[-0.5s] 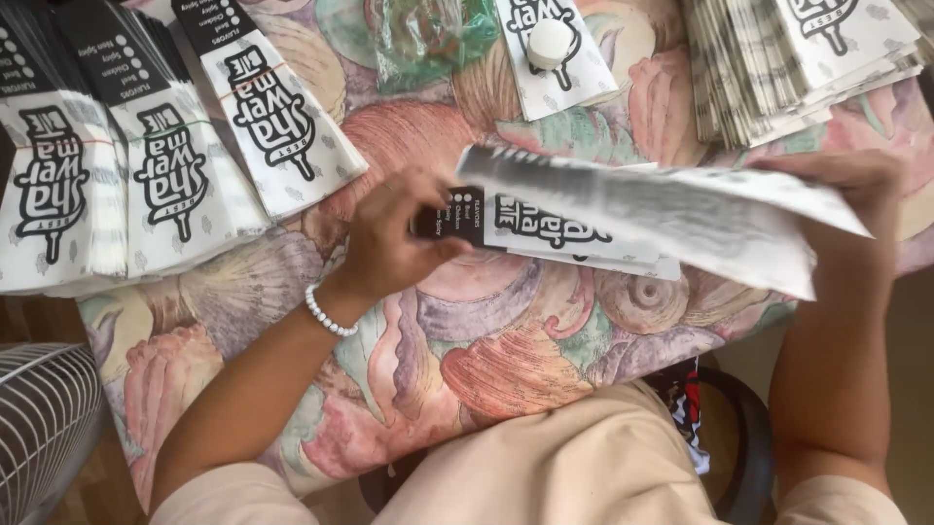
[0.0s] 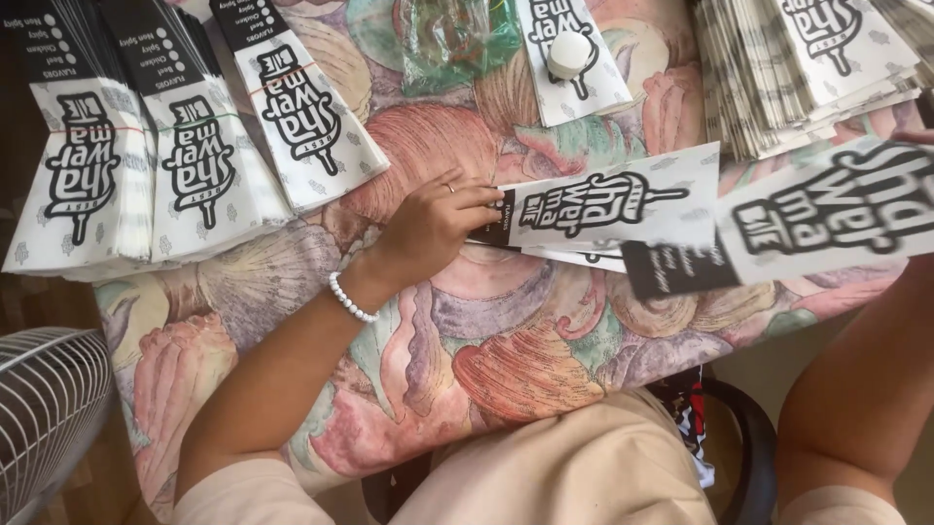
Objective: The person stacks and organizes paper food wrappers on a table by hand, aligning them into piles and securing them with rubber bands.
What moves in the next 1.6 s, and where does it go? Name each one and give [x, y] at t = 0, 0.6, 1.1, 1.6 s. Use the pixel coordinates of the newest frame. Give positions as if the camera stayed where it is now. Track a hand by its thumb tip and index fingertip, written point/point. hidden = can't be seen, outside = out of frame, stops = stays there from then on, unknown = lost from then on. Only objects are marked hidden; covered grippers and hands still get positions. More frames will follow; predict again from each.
black and white printed paper wrapper: [606, 204] [580, 216] hidden hidden
black and white printed paper wrapper: [795, 222] [740, 193] [596, 225] [596, 225]
left hand: [481, 213]/[496, 216] [452, 181]/[470, 178] [523, 258]/[529, 202] [521, 258]/[532, 198]
right hand: [856, 174]/[816, 144] [728, 193]/[730, 179] [783, 114]/[804, 63] [835, 83]/[838, 82]

